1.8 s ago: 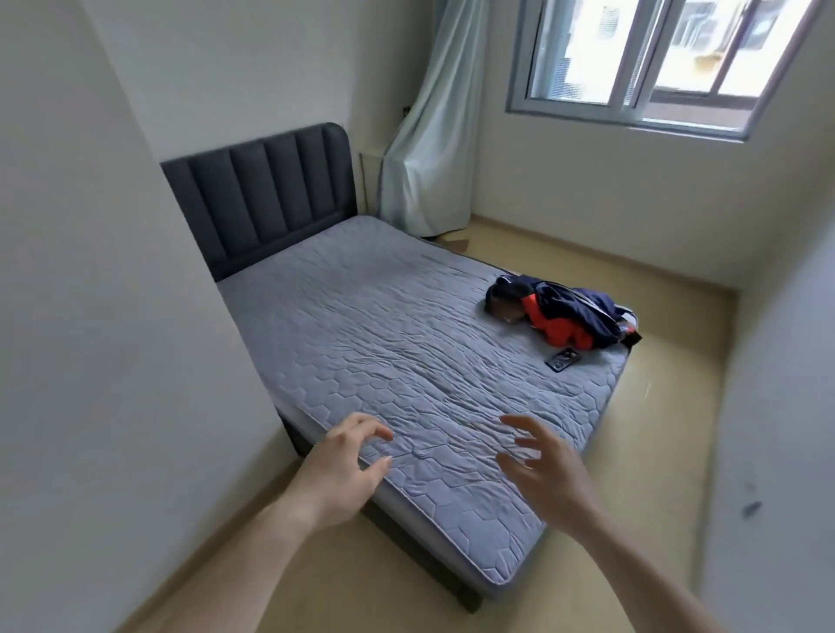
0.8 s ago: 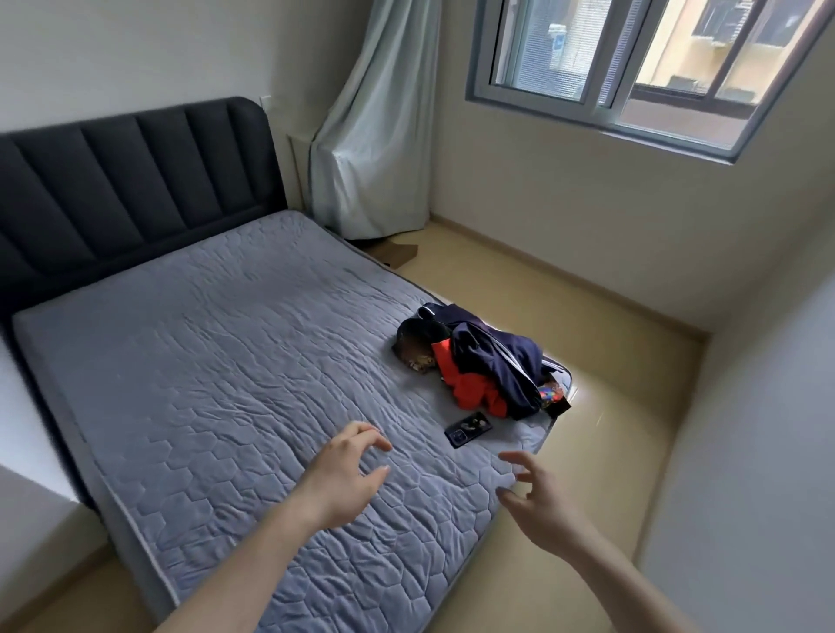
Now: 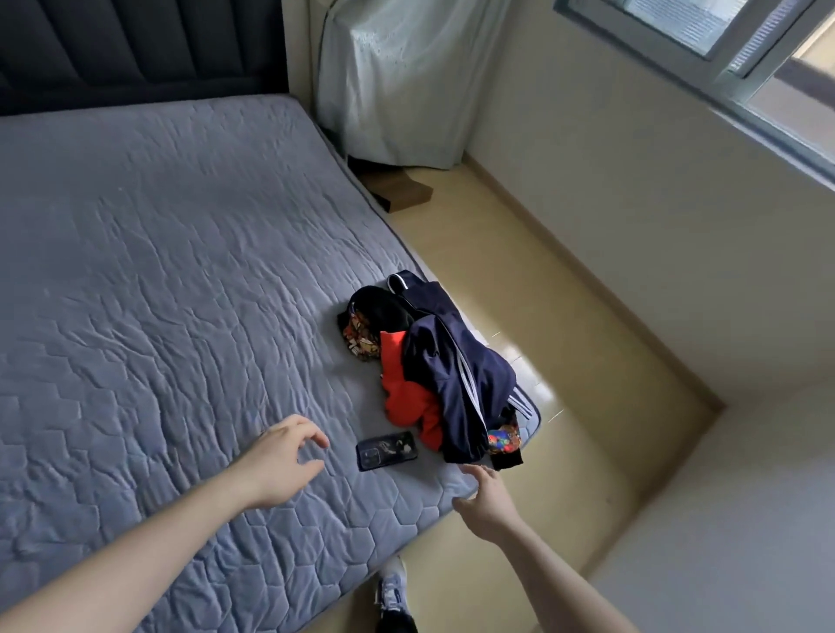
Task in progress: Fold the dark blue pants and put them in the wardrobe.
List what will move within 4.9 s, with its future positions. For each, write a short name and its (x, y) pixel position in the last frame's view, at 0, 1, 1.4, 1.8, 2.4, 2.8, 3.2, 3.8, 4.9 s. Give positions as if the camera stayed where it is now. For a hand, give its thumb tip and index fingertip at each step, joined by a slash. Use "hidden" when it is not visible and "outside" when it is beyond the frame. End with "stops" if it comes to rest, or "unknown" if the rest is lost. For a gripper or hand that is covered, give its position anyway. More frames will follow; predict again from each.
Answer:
dark blue pants with white stripes: (457, 375) (462, 361) (457, 371) (452, 377) (452, 324) (399, 321) (114, 321) outside outside
left hand: (322, 460)/(326, 450) (386, 449)/(391, 441) (397, 451)/(400, 445) (381, 445)/(384, 441) (478, 351)/(457, 321) (243, 229)/(253, 228) outside outside unknown
right hand: (457, 502)/(460, 470) (464, 437)/(462, 440) (476, 428)/(483, 418) (451, 442)/(458, 449) (480, 240)/(467, 249) (416, 154)/(412, 169) (96, 75)/outside outside outside

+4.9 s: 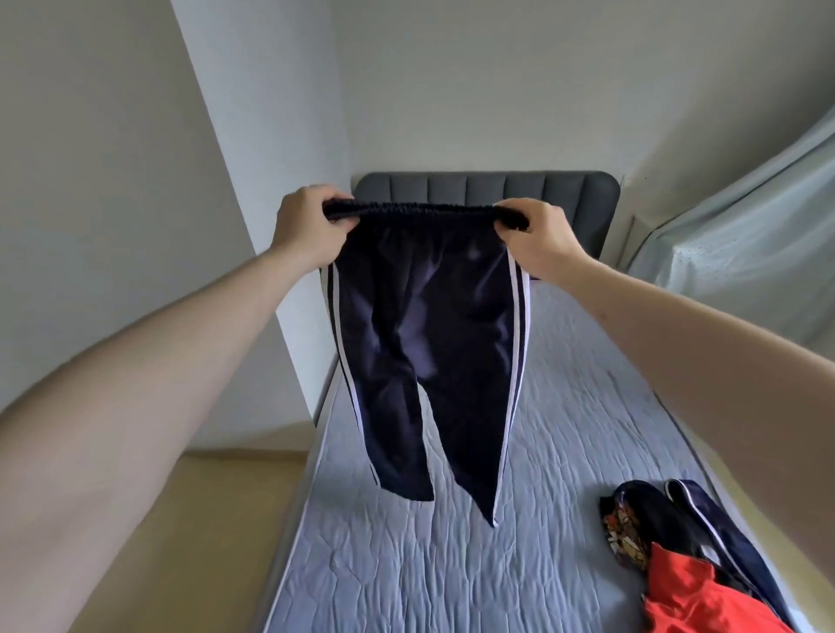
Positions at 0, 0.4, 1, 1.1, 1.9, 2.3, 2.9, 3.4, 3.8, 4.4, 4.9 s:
dark blue pants with white stripes: (428, 333) (431, 415) (422, 588) (421, 592) (431, 586) (451, 573) (451, 565) (452, 564) (456, 560) (458, 558) (456, 536)
left hand: (355, 220)/(355, 210) (369, 420)/(378, 406) outside outside outside outside (424, 531)/(418, 523) (423, 499)/(414, 487) (462, 476)/(462, 449) (421, 526)/(397, 501) (418, 542)/(396, 496)
right hand: (502, 225)/(487, 216) (508, 413)/(490, 406) outside outside outside outside (472, 600)/(481, 584) (479, 618)/(482, 623) (483, 614)/(486, 622) (487, 556)/(492, 543) (470, 488)/(465, 468)

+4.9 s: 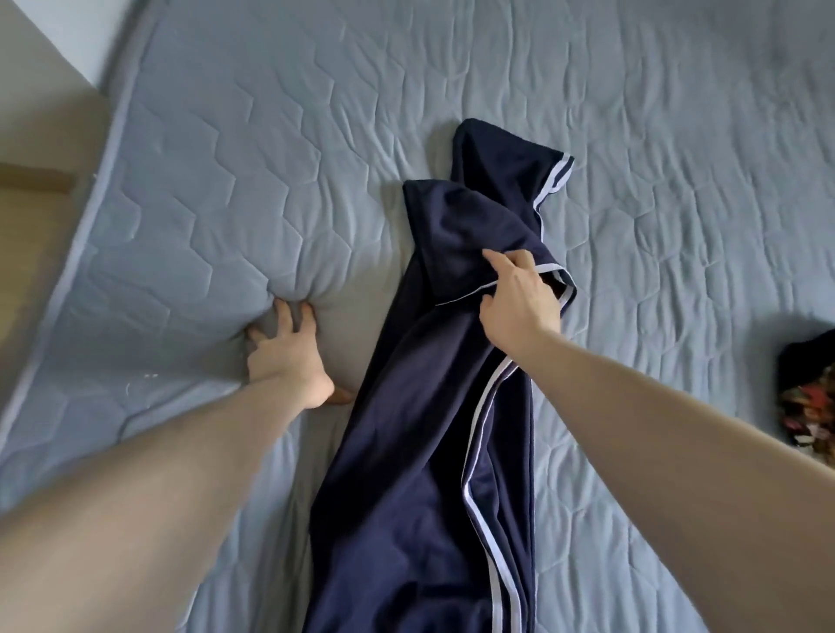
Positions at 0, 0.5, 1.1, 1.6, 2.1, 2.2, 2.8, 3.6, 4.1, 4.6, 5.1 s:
dark blue pants with white stripes: (444, 398) (448, 351) (444, 360) (438, 395) outside outside outside outside outside outside outside
left hand: (353, 396)/(308, 294) (337, 386)/(303, 295) (329, 383)/(303, 295) (324, 378)/(304, 287) (300, 460)/(296, 404) (285, 495)/(295, 451) outside (389, 518)/(393, 406) (364, 598)/(376, 593) outside outside
right hand: (494, 297)/(490, 248) (563, 135)/(563, 147) (495, 192)/(504, 183) (479, 197)/(493, 197) (495, 550)/(500, 548) (500, 627)/(500, 608) outside (480, 507)/(523, 415) (523, 599)/(534, 588) outside outside

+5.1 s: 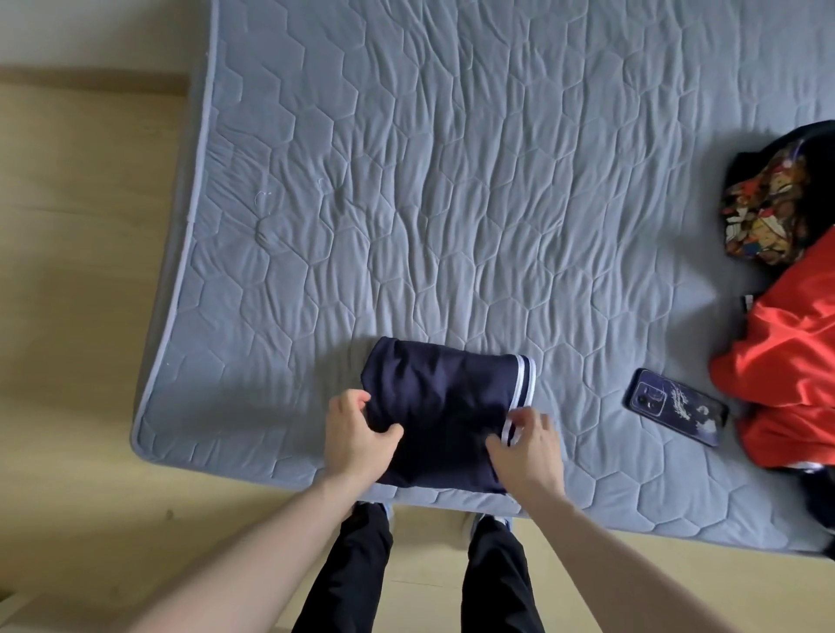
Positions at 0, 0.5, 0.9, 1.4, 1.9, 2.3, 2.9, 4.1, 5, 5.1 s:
dark blue pants with white stripes: (444, 415) (450, 414) (453, 390) (195, 395) hidden hidden hidden hidden hidden hidden
left hand: (397, 430)/(376, 405) (444, 432)/(431, 430) (427, 411)/(431, 407) (163, 538)/(44, 408) unknown
right hand: (489, 440)/(505, 419) (474, 433)/(493, 427) (502, 407)/(514, 376) (392, 383)/(430, 261) unknown

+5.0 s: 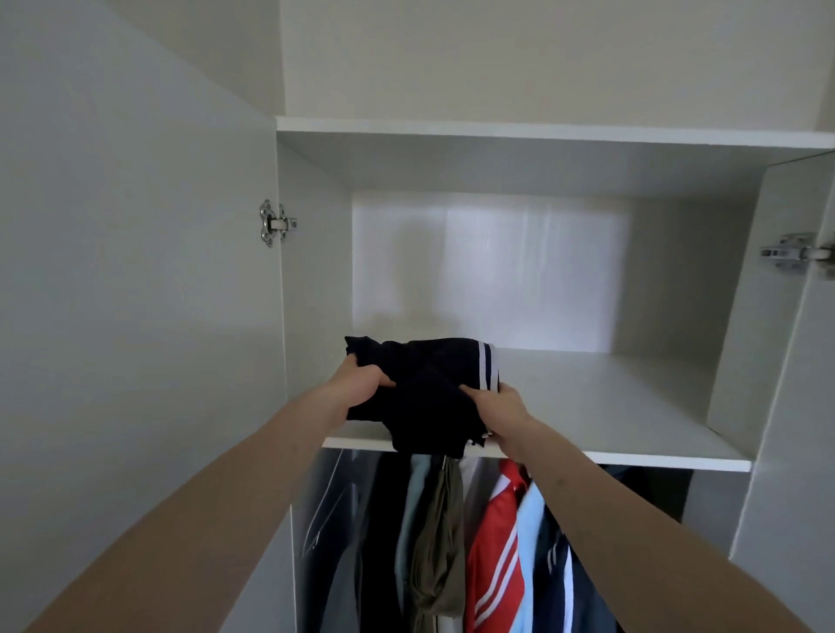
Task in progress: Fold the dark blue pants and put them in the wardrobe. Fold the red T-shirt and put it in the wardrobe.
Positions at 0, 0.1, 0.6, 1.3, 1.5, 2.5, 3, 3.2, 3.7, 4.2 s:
dark blue pants with white stripes: (425, 392) (411, 382) (384, 373) (365, 378) (365, 378) hidden hidden hidden hidden hidden
left hand: (391, 386)/(385, 365) (378, 377)/(376, 360) (360, 361)/(338, 336) (468, 405)/(497, 401) (614, 582)/(657, 593) unknown
right hand: (461, 388)/(468, 387) (447, 384)/(452, 383) (406, 376)/(417, 375) (529, 465)/(537, 436) outside unknown

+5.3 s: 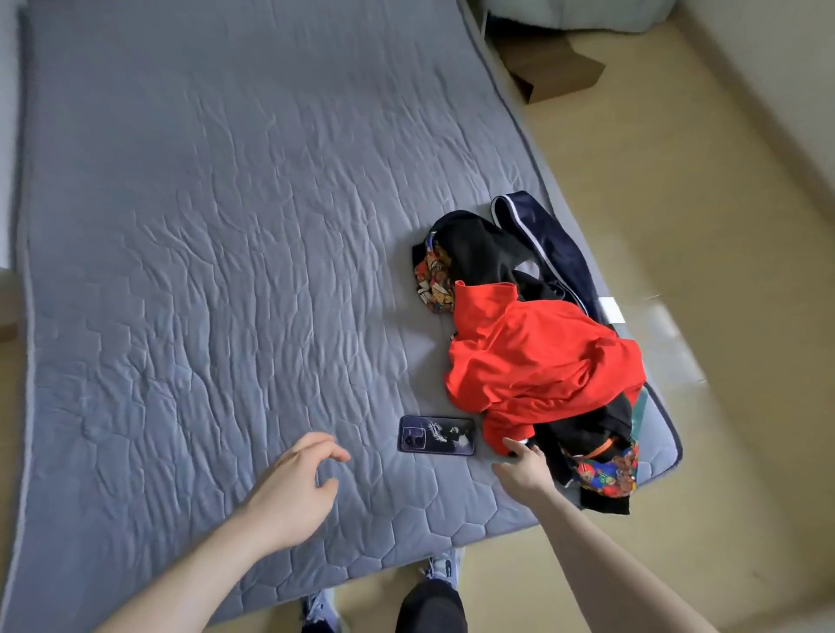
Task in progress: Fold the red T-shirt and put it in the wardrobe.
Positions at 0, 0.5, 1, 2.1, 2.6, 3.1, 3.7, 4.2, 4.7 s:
red T-shirt: (538, 363) (534, 355) (546, 376) (521, 360) (393, 400) (201, 443) outside outside (72, 481)
left hand: (332, 473)/(347, 459) (341, 473)/(355, 462) (373, 509)/(392, 476) (327, 483)/(342, 465) (323, 546)/(316, 509) outside unknown
right hand: (499, 468)/(505, 441) (504, 445)/(496, 431) (535, 414)/(514, 394) (484, 415)/(484, 431) (462, 371)/(450, 410) (308, 418)/(253, 442) outside outside (19, 427)/(47, 441)

